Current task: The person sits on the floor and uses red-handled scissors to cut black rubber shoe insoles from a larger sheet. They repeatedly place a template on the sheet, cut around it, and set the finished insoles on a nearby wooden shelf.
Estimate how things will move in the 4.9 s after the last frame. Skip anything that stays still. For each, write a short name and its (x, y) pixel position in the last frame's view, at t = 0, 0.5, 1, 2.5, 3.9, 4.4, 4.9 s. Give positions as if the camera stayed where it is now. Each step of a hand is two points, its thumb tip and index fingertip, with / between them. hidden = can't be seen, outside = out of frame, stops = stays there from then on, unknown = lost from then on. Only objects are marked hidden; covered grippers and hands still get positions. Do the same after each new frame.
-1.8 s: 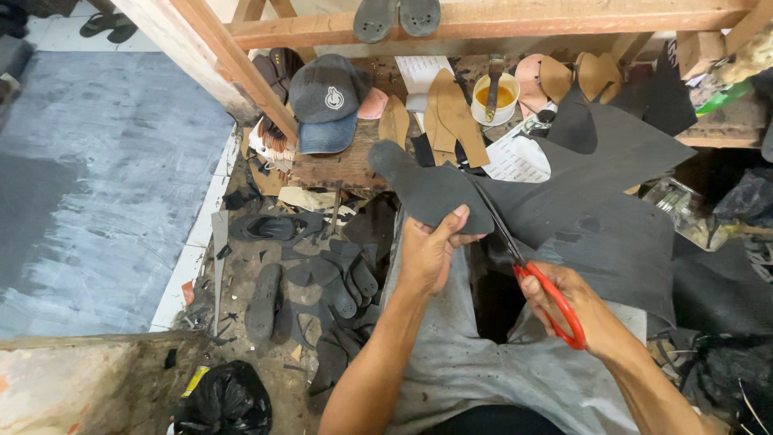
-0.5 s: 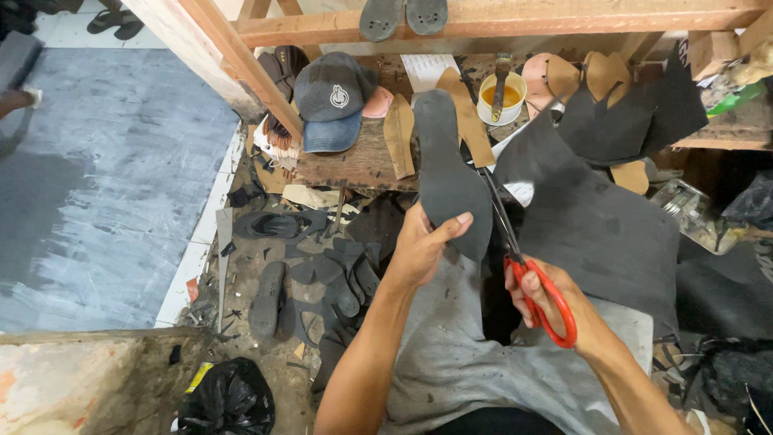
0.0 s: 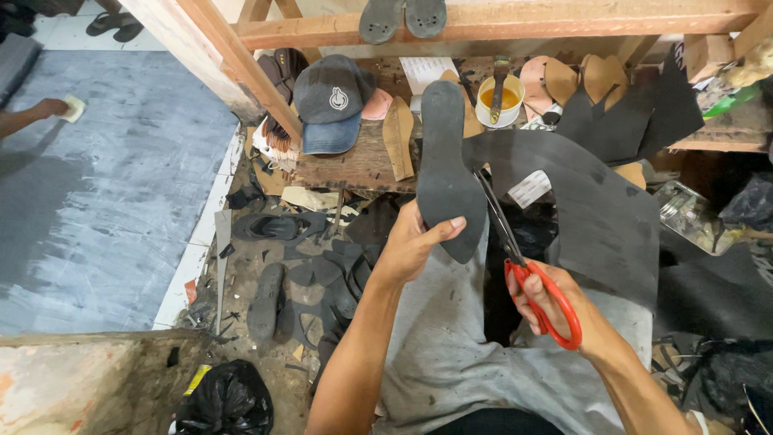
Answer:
red-handled scissors: (522, 268) (502, 265) (487, 244) (489, 254) (552, 204) (567, 255) (568, 252)
black pointed insole: (447, 175) (408, 159) (473, 260) (449, 313) (473, 298) (411, 269) (412, 268)
left hand: (457, 222)/(459, 200) (440, 219)/(442, 196) (411, 220)/(432, 205) (439, 209)/(432, 181) (487, 260)/(496, 248) (436, 240)/(450, 217) (437, 238)/(451, 213)
right hand: (527, 276)/(516, 295) (511, 264)/(499, 297) (484, 252)/(458, 260) (466, 291)/(473, 290) (516, 225)/(524, 222) (555, 277)/(563, 271) (556, 278)/(569, 269)

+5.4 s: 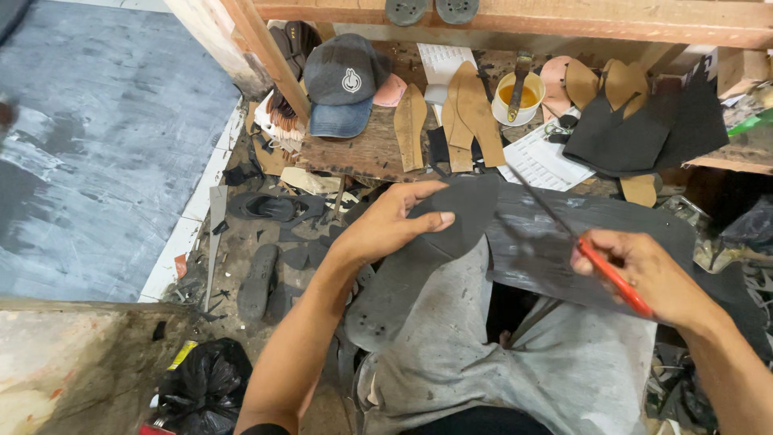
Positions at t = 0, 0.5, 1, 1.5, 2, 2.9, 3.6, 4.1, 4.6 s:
red-handled scissors: (583, 247) (593, 120) (598, 124) stops
large black rubber sheet: (568, 242) (568, 242) (568, 242) (568, 242) (568, 242) (568, 242) (568, 242) (721, 161) (678, 212)
black pointed insole: (423, 254) (441, 216) (503, 222) (386, 207) hidden hidden hidden hidden hidden
black pointed insole: hidden hidden hidden hidden outside outside (639, 140) (624, 208) (674, 223)
left hand: (447, 221)/(458, 191) (431, 203)/(432, 183) (493, 207)/(490, 194) (387, 241)/(376, 230) (360, 271)/(339, 262) outside (631, 126)/(627, 110) (493, 227)/(479, 204) (521, 250)/(495, 221)
right hand: (583, 255)/(581, 256) (586, 137)/(611, 136) (510, 154)/(504, 148) (559, 134)/(545, 128) (747, 160)/(737, 155) outside (584, 217)/(657, 170) (604, 234)/(606, 216) (665, 241)/(661, 223)

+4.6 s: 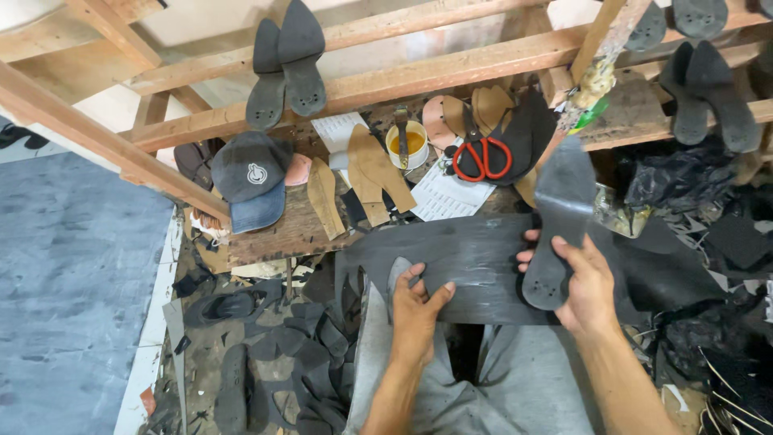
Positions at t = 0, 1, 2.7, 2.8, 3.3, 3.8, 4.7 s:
large black rubber sheet: (471, 268) (464, 232) (459, 240) (460, 240) (499, 256) (496, 255) (489, 254)
black pointed insole: (559, 224) (497, 11) (524, 50) stops
black pointed insole: hidden hidden (673, 243) (651, 246) (463, 304) (468, 311) (467, 317)
left hand: (447, 287)/(418, 265) (425, 241)/(430, 226) (417, 241)/(424, 239) (416, 247)/(422, 237) (423, 266)/(436, 265) stops
right hand: (560, 240)/(554, 224) (499, 59)/(512, 37) (685, 207)/(671, 195) (653, 248)/(639, 233) (471, 335)/(468, 318) (476, 339)/(474, 322) (476, 342)/(473, 324)

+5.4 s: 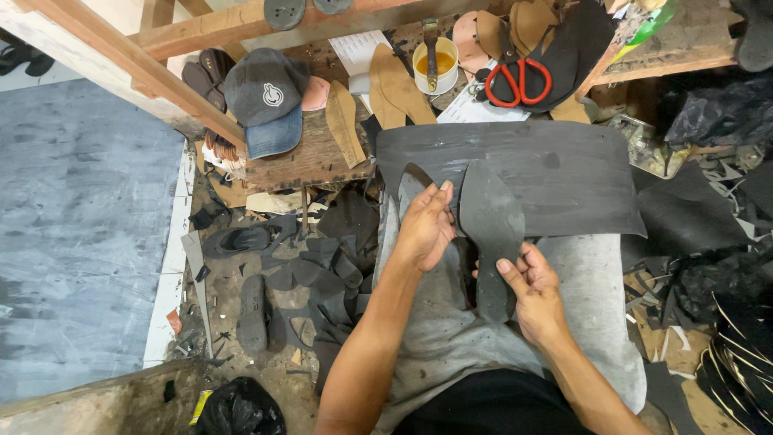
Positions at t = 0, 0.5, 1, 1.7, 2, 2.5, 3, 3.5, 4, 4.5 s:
red-handled scissors: (515, 69) (515, 69) (515, 69) (515, 69) (505, 73) (522, 61) (564, 269) (522, 289) (520, 288) (513, 256)
large black rubber sheet: (519, 176) (519, 178) (519, 176) (510, 170) (502, 172) (501, 171) (508, 159) (517, 154) (521, 165) (536, 182)
black pointed insole: (492, 236) (490, 238) (489, 238) (456, 226) (469, 231) (466, 237) (471, 223) (484, 226) (466, 220) (459, 225)
left hand: (448, 184)/(458, 188) (446, 187)/(457, 189) (454, 191)/(464, 187) (460, 202)/(462, 200) (472, 200)/(474, 200) (457, 191)/(462, 190) (453, 173)/(453, 170) (470, 181)/(470, 174) (465, 181)/(462, 167) (467, 188)/(466, 176)
right hand: (500, 263)/(499, 247) (498, 265)/(497, 249) (495, 264)/(496, 249) (518, 241)/(514, 269) (501, 75)/(511, 64) (529, 77)/(541, 68) (538, 281)/(543, 293) (512, 286)/(508, 297) (526, 284)/(515, 314) (515, 255)/(507, 289)

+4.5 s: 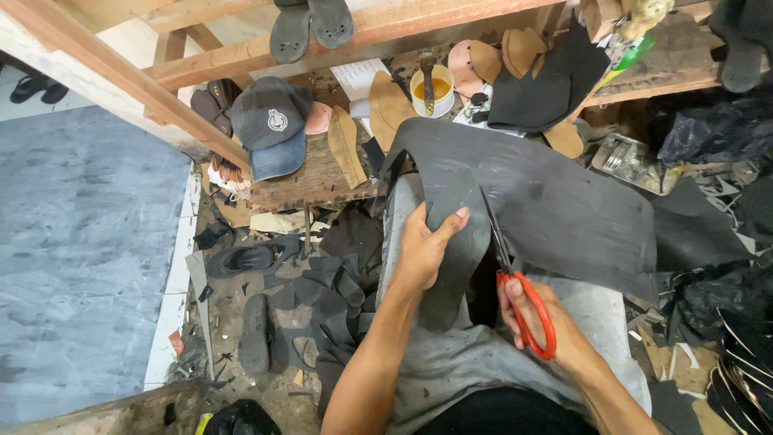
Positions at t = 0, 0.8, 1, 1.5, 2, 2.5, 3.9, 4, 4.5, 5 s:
red-handled scissors: (511, 278) (486, 233) (485, 233) (491, 221) (505, 219) (526, 235) (495, 249) (496, 245) (453, 246) (429, 244)
large black rubber sheet: (531, 205) (539, 212) (518, 215) (539, 216) (570, 219) (586, 226) (529, 205) (511, 225) stops
black pointed insole: (457, 248) (440, 238) (436, 237) (433, 233) (428, 221) (426, 207) (403, 182) (411, 179) (349, 173) (330, 181)
left hand: (464, 212)/(463, 200) (442, 204)/(441, 189) (437, 205)/(437, 191) (441, 204)/(441, 190) (446, 199)/(448, 182) (422, 181)/(407, 177) (432, 210)/(430, 195) (434, 211)/(434, 196) (370, 219)/(370, 202) (349, 225)/(345, 207)
right hand: (512, 278)/(507, 312) (484, 224)/(475, 262) (490, 223)/(476, 264) (498, 215)/(478, 253) (511, 211)/(496, 253) (522, 230)/(551, 273) (495, 247)/(512, 278) (496, 247)/(511, 277) (454, 251)/(471, 276) (430, 247)/(450, 276)

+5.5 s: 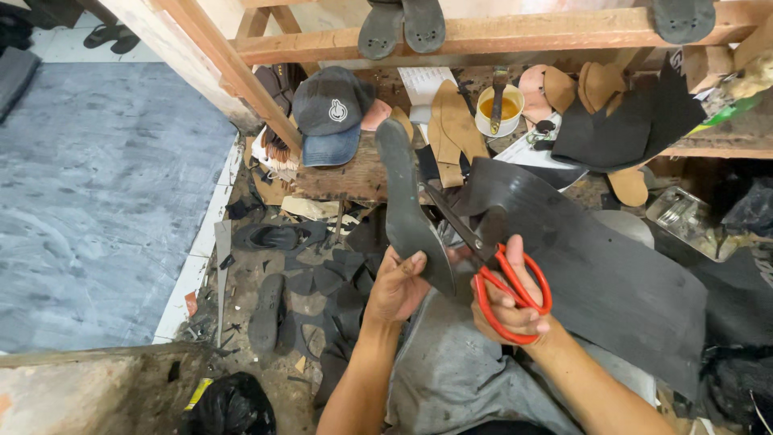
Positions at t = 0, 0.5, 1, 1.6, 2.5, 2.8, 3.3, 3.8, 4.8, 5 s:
red-handled scissors: (486, 263) (482, 303) (524, 253) (639, 150) (577, 124) stops
large black rubber sheet: (586, 266) (586, 266) (586, 266) (517, 286) (527, 286) (538, 269) (599, 200) (646, 129) (589, 189) (581, 206)
black pointed insole: (408, 208) (323, 211) (376, 149) (374, 157) stops
left hand: (420, 258)/(429, 240) (352, 242)/(344, 226) (377, 161)/(358, 146) (436, 270)/(432, 252) (424, 269)/(431, 266) (433, 276)/(436, 253) (491, 207)/(487, 178) (540, 171)/(527, 139) (541, 206)/(536, 160) (532, 219)/(530, 171)
right hand: (520, 235)/(517, 306) (495, 340)/(494, 314) (526, 268)/(510, 275) (648, 127)/(612, 164) (642, 183)/(635, 196) outside outside outside outside/(768, 266) (751, 285)/(762, 290)

